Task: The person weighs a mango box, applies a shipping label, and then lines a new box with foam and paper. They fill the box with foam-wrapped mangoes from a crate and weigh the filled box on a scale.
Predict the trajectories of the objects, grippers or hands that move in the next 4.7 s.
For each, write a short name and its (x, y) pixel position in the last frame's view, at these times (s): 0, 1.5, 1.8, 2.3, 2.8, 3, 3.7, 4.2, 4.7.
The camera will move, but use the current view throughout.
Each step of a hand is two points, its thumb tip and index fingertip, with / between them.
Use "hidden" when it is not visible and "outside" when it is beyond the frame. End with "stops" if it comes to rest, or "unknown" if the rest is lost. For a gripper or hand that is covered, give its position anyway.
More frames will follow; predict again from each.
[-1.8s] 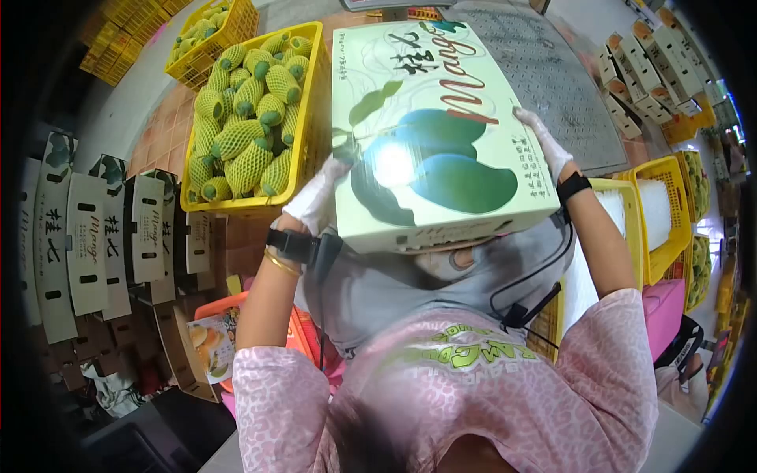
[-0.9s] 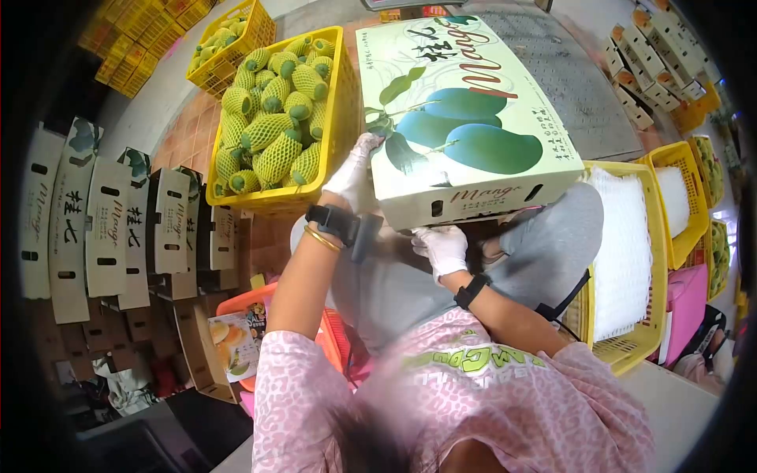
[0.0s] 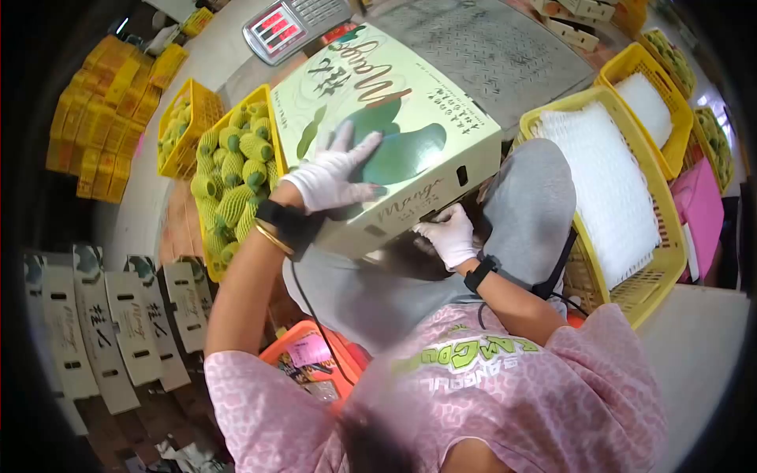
pink shipping label: hidden hidden hidden (283, 365) (301, 354) (309, 349) (307, 236) (335, 206) (344, 256)
left hand: (377, 197)/(375, 137) (311, 128)/(298, 109) (326, 144)/(306, 130) (340, 228)/(314, 208) (316, 362)/(319, 364) (324, 361)/(326, 364) (320, 271)/(322, 264) (354, 269)/(359, 258) (360, 267)/(364, 256)
right hand: (416, 226)/(435, 221) (370, 61)/(374, 42) (374, 74)/(374, 52) (401, 116)/(390, 89) (448, 161)/(427, 127) (448, 162)/(427, 127) (334, 266)/(332, 253) (354, 239)/(356, 222) (376, 244)/(338, 212)

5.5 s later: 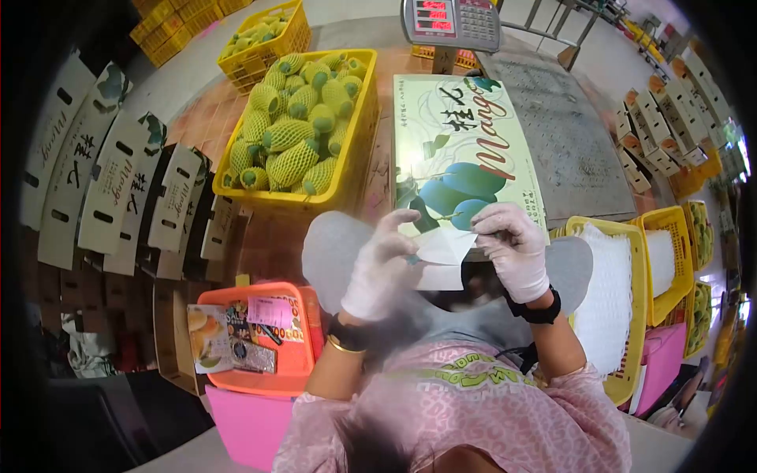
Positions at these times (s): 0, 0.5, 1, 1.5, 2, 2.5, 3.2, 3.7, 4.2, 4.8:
pink shipping label: (447, 246) (474, 221) (512, 140) (514, 136) (514, 134) (510, 140) stops
white label backing paper: (438, 274) hidden hidden hidden hidden (499, 176) (480, 281) (546, 330) (462, 276) (379, 442)
left hand: (417, 261)/(415, 249) (444, 215)/(445, 200) (494, 159)/(495, 161) (500, 156)/(494, 154) (506, 153)/(498, 155) (509, 186)/(502, 194) (466, 287)/(461, 284) (534, 351)/(547, 307) (458, 258)/(470, 237) (372, 448)/(376, 441)
right hand: (476, 240)/(477, 232) (502, 191)/(505, 183) (523, 123)/(524, 124) (518, 123)/(518, 123) (514, 122)/(525, 100) (490, 111)/(490, 82) (511, 300)/(496, 280) (556, 324)/(555, 316) (479, 317)/(464, 301) (560, 198)/(549, 186)

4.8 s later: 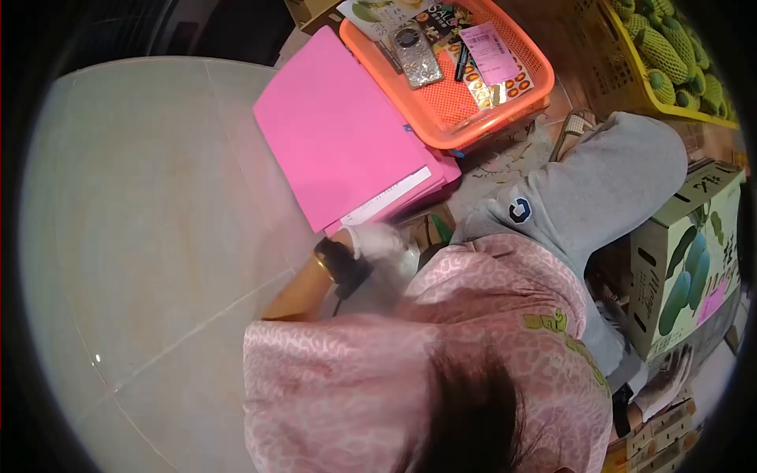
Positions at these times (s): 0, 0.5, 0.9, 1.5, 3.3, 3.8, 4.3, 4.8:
green printed mango box: (688, 260) (688, 260) (692, 241) (679, 224) (688, 331) (706, 327) (724, 307) (724, 315)
pink shipping label: (712, 303) (712, 303) (712, 303) (698, 301) (682, 374) (704, 365) (723, 345) (721, 348)
left hand: (394, 253)/(403, 249) (537, 189)/(534, 179) (653, 229)/(646, 230) (672, 109)/(676, 129) (641, 307)/(641, 293) (639, 317)/(643, 294) (639, 318)/(640, 298) (708, 299)/(709, 291)
right hand: (683, 365)/(688, 349) (683, 367)/(688, 357) (729, 293)/(728, 301) (715, 311)/(708, 312) (684, 349)/(669, 364) (707, 336)/(703, 341) (719, 324)/(711, 329) (688, 391)/(690, 382)

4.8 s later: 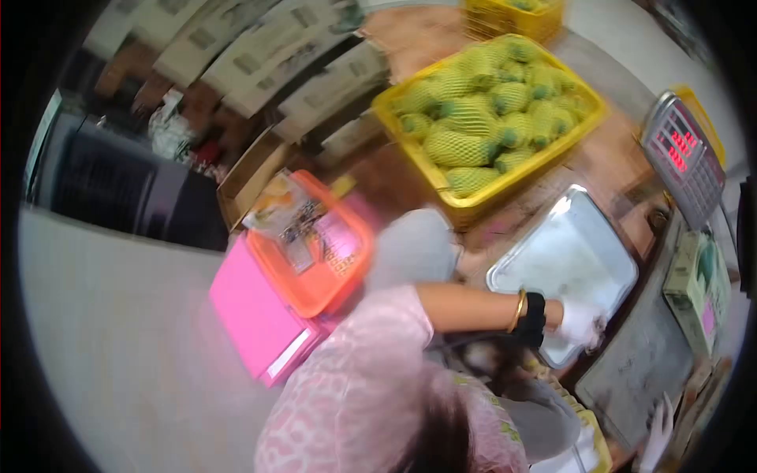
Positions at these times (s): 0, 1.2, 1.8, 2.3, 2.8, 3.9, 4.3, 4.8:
brown cardboard box tray: (251, 177) (260, 176) (238, 184) (192, 188) (290, 188) (606, 306) (567, 347) (566, 328)
left hand: (589, 340)/(594, 328) (257, 225)/(255, 214) (218, 203)/(218, 201) (150, 237)/(146, 233) (221, 241)/(232, 250) (600, 385)/(637, 355) (579, 419)/(603, 389) (510, 269)/(529, 253)
right hand: (661, 407)/(663, 395) (593, 456)/(594, 455) (591, 458)/(591, 457) (599, 444)/(595, 440) (587, 436)/(585, 433) outside outside/(537, 467) (517, 410)/(539, 413)

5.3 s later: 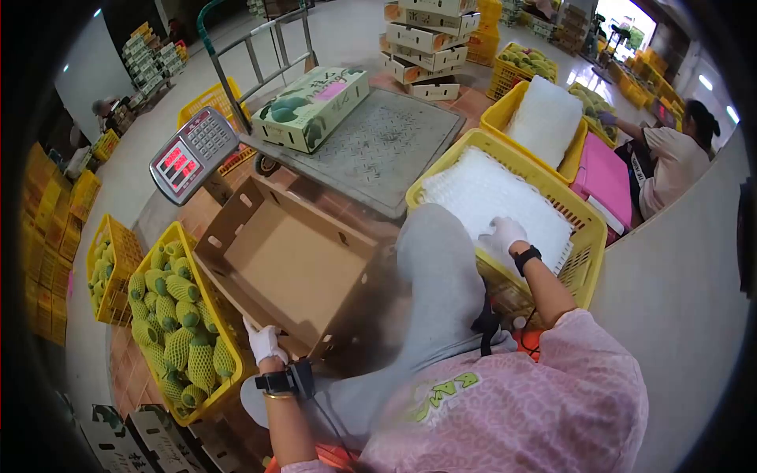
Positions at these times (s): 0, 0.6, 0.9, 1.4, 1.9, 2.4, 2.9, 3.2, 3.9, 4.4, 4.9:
white foam net sheet: (497, 207) (506, 183) (498, 211) (504, 179) (310, 193) (289, 277) (280, 275) (283, 273) (279, 275) (275, 279) (288, 291)
left hand: (276, 328)/(243, 313) (281, 335)/(247, 313) (281, 334)/(247, 313) (280, 333)/(249, 313) (297, 250)/(250, 231) (237, 275)/(216, 265) (319, 348)/(316, 344) (303, 333)/(297, 327) (287, 324)/(287, 319) (284, 321)/(284, 316) (190, 391)/(180, 390)
right hand: (486, 234)/(492, 228) (523, 203)/(529, 200) (486, 246)/(489, 237) (536, 195)/(540, 198) (330, 264)/(326, 255) (354, 281)/(335, 259) (360, 285)/(355, 262) (316, 256)/(314, 245) (256, 284)/(238, 266) (312, 311)/(305, 307) (324, 279)/(313, 278)

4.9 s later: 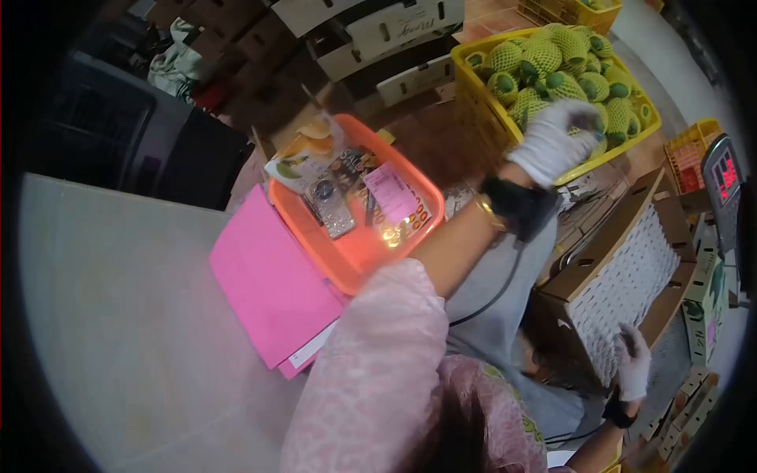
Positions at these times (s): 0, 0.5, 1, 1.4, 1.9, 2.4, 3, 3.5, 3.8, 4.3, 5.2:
pink paper sheet: (270, 281) (275, 283) (275, 288) (284, 306) hidden (658, 284) (632, 295) (640, 288) (633, 280) stops
mango in yellow foam net: (565, 89) (565, 89) (565, 89) (565, 89) (565, 89) (565, 89) (565, 89) (565, 89) (565, 89) (565, 89) (609, 73)
left hand: (588, 144)/(584, 122) (305, 250)/(283, 251) (261, 261)/(257, 262) (201, 202)/(210, 184) unknown
right hand: (621, 343)/(624, 328) (645, 386)/(647, 376) (633, 391)/(637, 381) (591, 388)/(597, 366) (678, 344)/(686, 306) (650, 336)/(660, 325) (613, 351)/(613, 352) (579, 324)/(591, 304) (617, 269)/(635, 244) (632, 243)/(634, 234) (603, 70)/(611, 58)

